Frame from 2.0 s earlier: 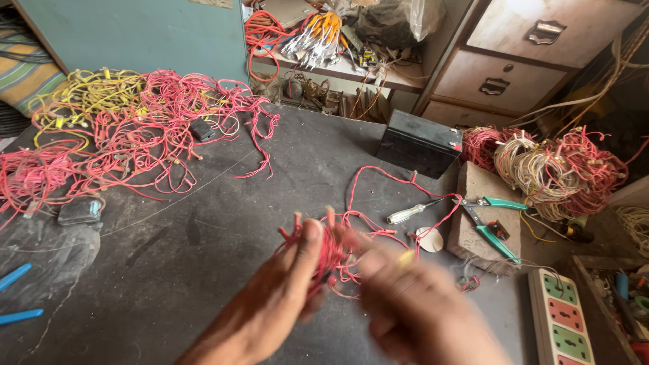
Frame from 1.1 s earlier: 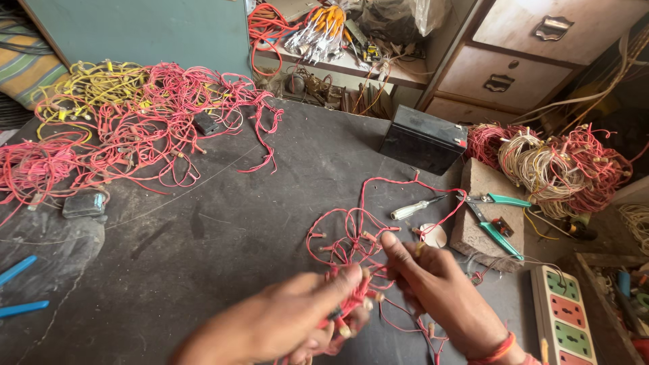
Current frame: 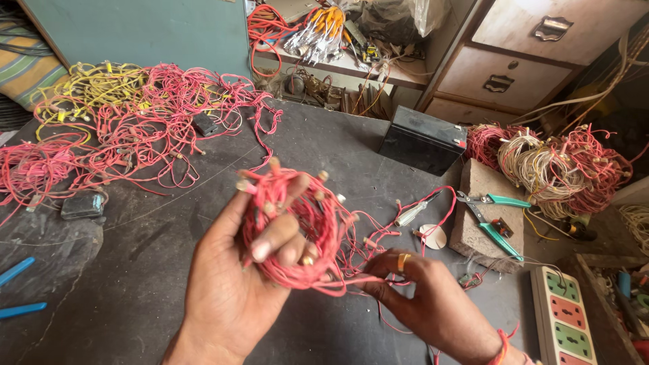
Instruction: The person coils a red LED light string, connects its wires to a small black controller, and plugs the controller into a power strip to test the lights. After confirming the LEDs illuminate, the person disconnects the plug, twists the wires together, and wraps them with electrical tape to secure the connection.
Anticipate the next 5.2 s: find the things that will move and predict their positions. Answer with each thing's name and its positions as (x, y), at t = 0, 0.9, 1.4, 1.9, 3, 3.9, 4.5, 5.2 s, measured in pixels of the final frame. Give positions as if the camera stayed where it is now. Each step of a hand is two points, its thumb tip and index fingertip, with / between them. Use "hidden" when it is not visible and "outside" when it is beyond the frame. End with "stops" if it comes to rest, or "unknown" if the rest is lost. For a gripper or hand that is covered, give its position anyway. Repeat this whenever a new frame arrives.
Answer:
red LED light string: (299, 228) (348, 300) (272, 217) (280, 221) (279, 206) (328, 270) (313, 292) (208, 207)
left hand: (242, 186)/(299, 185) (347, 266)/(356, 309) (295, 199)/(301, 182) (211, 180)/(268, 174) (312, 209)/(306, 192) (307, 273)/(340, 274) (328, 330)/(310, 323) (127, 165)/(190, 161)
right hand: (364, 289)/(362, 275) (402, 253)/(417, 276) (346, 307)/(325, 289) (365, 282)/(364, 268) (353, 321)/(342, 300) (387, 239)/(400, 271) (498, 212)/(485, 225) (345, 278)/(361, 220)

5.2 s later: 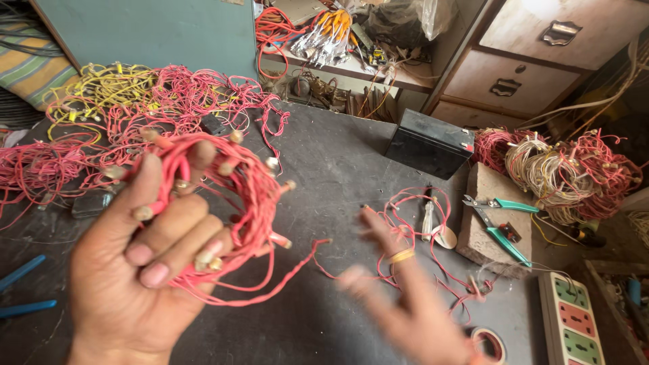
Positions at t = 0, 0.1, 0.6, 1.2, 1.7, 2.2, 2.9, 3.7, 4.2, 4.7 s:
red LED light string: (218, 208) (235, 218) (308, 282) (267, 217) (294, 224) (328, 275) (287, 216) (332, 223) (224, 204) (241, 208)
left hand: (140, 165)/(201, 162) (161, 169)/(222, 168) (328, 270)/(328, 288) (313, 206)/(293, 180) (232, 179)/(264, 199) (370, 321)/(353, 293) (319, 205)/(314, 191) (363, 240)/(361, 222) (200, 171)/(201, 165) (193, 177)/(221, 157)
right hand: (351, 280)/(368, 222) (306, 316)/(327, 258) (361, 274)/(388, 299) (338, 296)/(334, 243) (362, 295)/(366, 277) (394, 262)/(410, 281) (393, 264)/(392, 226) (444, 232)/(427, 239) (532, 227)/(555, 212) (344, 302)/(354, 288)

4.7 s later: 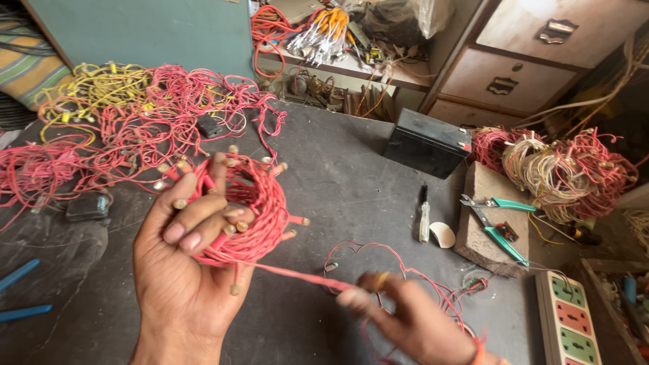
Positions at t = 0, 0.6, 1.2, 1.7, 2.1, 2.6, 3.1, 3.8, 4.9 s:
red LED light string: (238, 210) (339, 283) (315, 275) (292, 243) (270, 223) (262, 222) (315, 277) (318, 255) (270, 220)
left hand: (189, 180)/(218, 160) (348, 327)/(354, 297) (341, 310)/(324, 300) (344, 289)/(336, 264) (265, 178)/(291, 178) (206, 173)/(262, 188) (351, 275)/(329, 290) (268, 211)/(331, 238) (212, 178)/(261, 176)
right hand: (342, 303)/(352, 289) (392, 267)/(383, 267) (403, 257)/(381, 265) (370, 290)/(356, 243) (325, 328)/(315, 260) (371, 286)/(389, 303) (404, 245)/(390, 282) (380, 286)/(384, 279) (371, 302)/(364, 299)

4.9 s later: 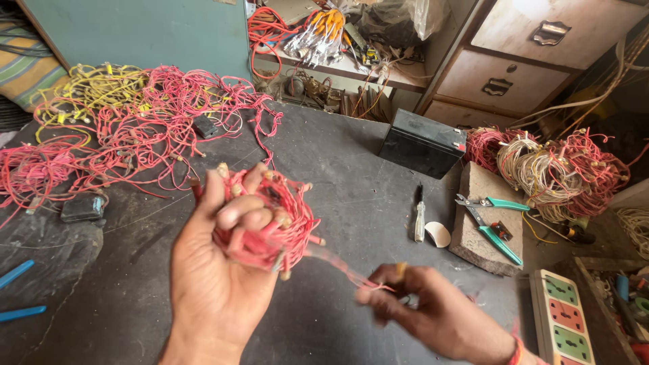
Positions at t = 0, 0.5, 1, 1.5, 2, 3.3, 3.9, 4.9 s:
red LED light string: (266, 220) (343, 303) (255, 237) (216, 274) (215, 260) (232, 257) stops
small black controller case: (205, 127) (205, 127) (205, 127) (205, 127) (205, 127) (205, 127) (205, 127) (222, 130)
small green circuit board with orange capacitors: hidden hidden hidden hidden hidden (379, 267) (365, 267) (370, 277)
left hand: (208, 178)/(257, 176) (380, 350)/(359, 328) (302, 266)/(283, 249) (269, 296)/(236, 255) (256, 300)/(229, 250) (349, 258)/(349, 257) (354, 282)/(353, 262) (231, 144)/(227, 130)
right hand: (366, 301)/(360, 298) (390, 267)/(395, 256) (387, 274)/(388, 235) (384, 291)/(385, 269) (371, 292)/(374, 282) (387, 276)/(381, 258) (381, 269)/(379, 260) (368, 268)/(367, 260)

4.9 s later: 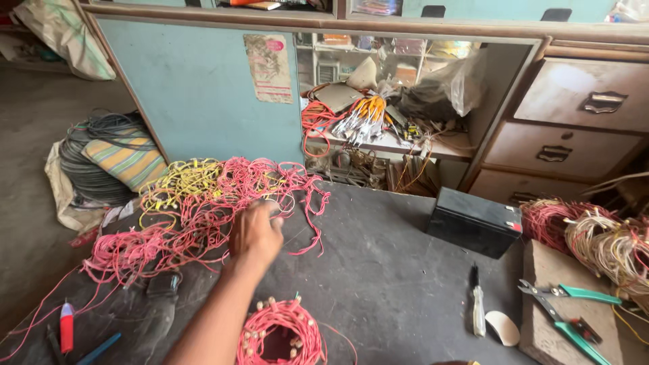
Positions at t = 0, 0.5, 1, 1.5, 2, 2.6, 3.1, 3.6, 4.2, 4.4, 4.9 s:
small black controller case: (274, 212) (287, 193) outside outside outside outside outside outside (403, 360) (403, 358) (400, 355)
black controller lid: hidden hidden hidden hidden outside outside (485, 353) (482, 351) stops
small green circuit board with orange capacitors: outside outside (424, 352) (418, 351) (418, 351) (418, 351) (418, 351) (415, 348) (409, 354) (408, 353) (400, 354)
left hand: (281, 221)/(279, 208) (292, 199)/(286, 173) outside outside outside/(433, 348) outside/(427, 358) outside outside/(390, 364) (397, 360)/(393, 342) (395, 356)/(393, 338) (378, 344)/(389, 333)
right hand: (421, 359)/(420, 348) outside outside/(427, 351) outside/(435, 352) outside outside/(431, 364) (482, 360)/(483, 332) outside/(427, 354) outside/(427, 362) outside/(424, 361) outside/(415, 364)

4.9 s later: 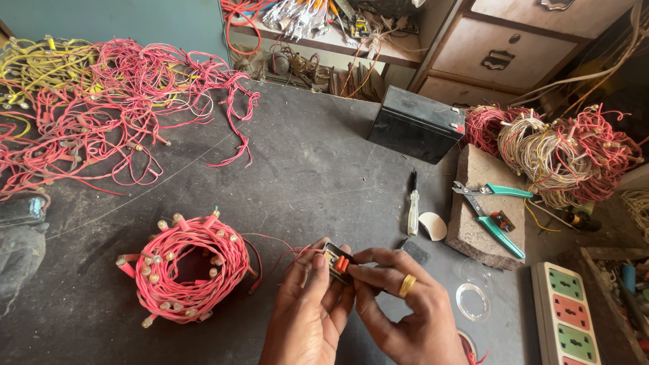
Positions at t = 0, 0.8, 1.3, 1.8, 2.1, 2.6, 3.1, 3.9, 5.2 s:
small black controller case: (338, 264) (339, 266) (341, 273) (341, 276) (341, 278) (339, 277) (341, 278) (341, 272) (337, 270)
black controller lid: (415, 251) (415, 251) (411, 253) (407, 254) (411, 251) (419, 253) (353, 272) (365, 248) (341, 266)
small green circuit board with orange capacitors: (338, 263) (339, 267) (340, 274) (342, 278) (343, 281) (340, 279) (342, 287) (341, 275) hidden
left hand: (317, 254)/(328, 243) (322, 262)/(323, 243) (323, 253)/(330, 260) (330, 263)/(331, 258) (331, 264)/(328, 260) (327, 265)/(326, 260) (331, 263)/(331, 259) (331, 255)/(326, 249) (316, 246)/(329, 252)
right hand: (359, 292)/(353, 270) (365, 280)/(359, 259) (368, 280)/(364, 268) (408, 247)/(406, 241) (406, 265)/(419, 242) (420, 260)/(428, 235) (366, 302)/(362, 259) (388, 269)/(373, 245) (359, 293)/(352, 255)

